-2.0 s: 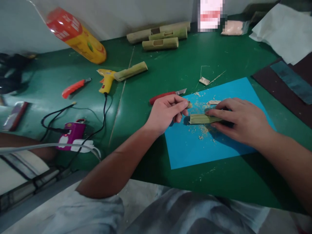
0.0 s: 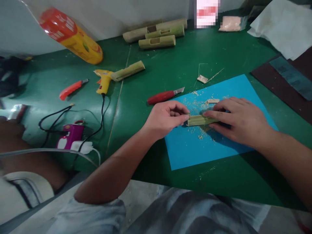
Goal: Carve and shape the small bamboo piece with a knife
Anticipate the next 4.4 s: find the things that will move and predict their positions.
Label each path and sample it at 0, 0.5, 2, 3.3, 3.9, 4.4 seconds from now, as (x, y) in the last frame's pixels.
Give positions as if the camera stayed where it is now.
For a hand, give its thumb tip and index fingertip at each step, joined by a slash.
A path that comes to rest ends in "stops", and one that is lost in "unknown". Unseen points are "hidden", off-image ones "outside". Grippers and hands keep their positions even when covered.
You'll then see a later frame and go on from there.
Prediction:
small folded piece of sandpaper: (188, 116) (187, 117) (193, 117) (194, 116) (196, 115) (185, 107)
left hand: (191, 118)/(188, 114) (191, 121)/(187, 116) (191, 120)/(188, 117) (192, 119)/(189, 117) (193, 120)/(189, 117) (186, 105)/(183, 105)

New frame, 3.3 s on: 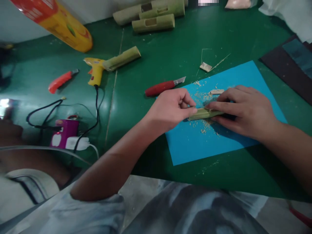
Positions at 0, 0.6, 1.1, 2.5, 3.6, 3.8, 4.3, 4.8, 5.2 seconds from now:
small folded piece of sandpaper: (196, 108) (198, 107) (185, 97) (191, 113) (194, 111) (193, 111) (192, 110) (192, 112) hidden
left hand: (193, 111)/(190, 109) (194, 112)/(190, 109) (187, 95)/(184, 95) (189, 111)/(192, 111) (190, 117)/(193, 115) (190, 120)/(195, 116) (191, 118)/(195, 117) (186, 118)/(193, 118) (192, 117)/(196, 119)

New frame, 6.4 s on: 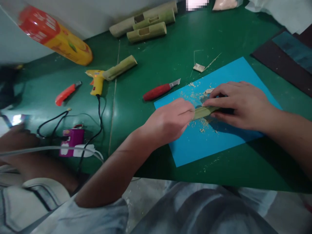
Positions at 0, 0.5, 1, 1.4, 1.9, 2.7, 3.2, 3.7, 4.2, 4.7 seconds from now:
small carved green bamboo piece: (204, 112) (213, 111) (211, 111) (207, 112) stops
small folded piece of sandpaper: hidden hidden hidden hidden (192, 114) (191, 113) (188, 110) (185, 108) (188, 111) (190, 116)
left hand: (196, 115)/(195, 119) (202, 114)/(201, 119) (203, 114)/(202, 118) (200, 117)/(200, 121) (191, 120)/(195, 119) (191, 114)/(190, 114) (187, 109)/(186, 110) (185, 103)/(183, 109) (187, 110)/(187, 111) (189, 114)/(192, 116)
right hand: (212, 113)/(205, 107) (213, 112)/(202, 90) (214, 113)/(202, 88) (214, 113)/(202, 88) (213, 113)/(202, 91) (213, 113)/(202, 93) stops

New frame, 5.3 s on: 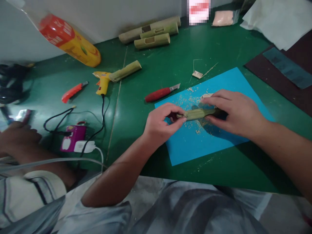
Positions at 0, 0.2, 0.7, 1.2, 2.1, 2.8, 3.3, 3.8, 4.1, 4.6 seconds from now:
small folded piece of sandpaper: (181, 116) (181, 114) (182, 109) (183, 112) (186, 113) (184, 115) (183, 114) (183, 115) (183, 121) (183, 115)
left hand: (184, 117)/(184, 115) (183, 116)/(184, 114) (184, 113)/(183, 107) (185, 114)/(184, 111) (186, 115)/(185, 111) (182, 118)/(187, 117) (180, 118)/(185, 118) (177, 118)/(186, 118) (174, 119)/(184, 122) (179, 119)/(185, 117)
right hand: (207, 116)/(198, 105) (207, 116)/(197, 106) (207, 116)/(198, 107) (206, 116)/(197, 108) (206, 118)/(197, 111) stops

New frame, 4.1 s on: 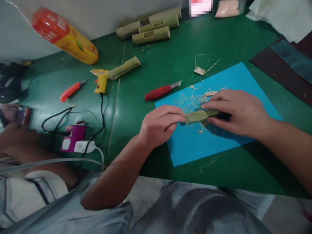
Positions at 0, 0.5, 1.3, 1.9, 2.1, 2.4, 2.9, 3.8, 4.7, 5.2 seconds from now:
small folded piece of sandpaper: (185, 121) (185, 114) (179, 118) (181, 120) (181, 121) (178, 118) (182, 120) (185, 115) (190, 113) (184, 116)
left hand: (175, 118)/(186, 122) (180, 119)/(187, 116) (180, 115)/(184, 118) (176, 118)/(185, 120) (180, 118)/(185, 120) (182, 119)/(183, 118) (183, 120)/(187, 119) (179, 120)/(189, 119) (183, 120)/(193, 120) (182, 121)/(192, 120)

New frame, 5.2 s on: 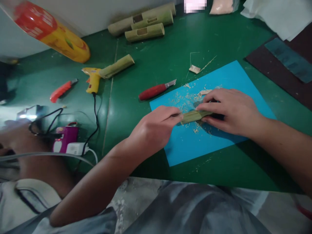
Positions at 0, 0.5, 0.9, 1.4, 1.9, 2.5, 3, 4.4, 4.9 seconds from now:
small carved green bamboo piece: (195, 116) (194, 116) (196, 115) (193, 116) (194, 115) (193, 117) (192, 120) (190, 123) (190, 122)
small folded piece of sandpaper: (178, 115) (181, 114) (184, 112) (176, 118) (182, 113) (178, 113) (179, 122) (176, 123) (178, 121)
left hand: (176, 120)/(187, 119) (176, 120)/(186, 118) (177, 120)/(186, 120) (175, 121)/(185, 119) (176, 120)/(185, 118) (177, 114)/(178, 109) (183, 122)/(177, 118) (178, 124)/(176, 121) (181, 123)/(179, 121)
right hand: (203, 116)/(195, 111) (203, 116)/(196, 111) (203, 115)/(196, 110) (203, 116)/(196, 110) (202, 116)/(195, 110) (203, 118)/(196, 113) (203, 118)/(196, 115) (197, 123)/(191, 118) (196, 123)/(192, 119)

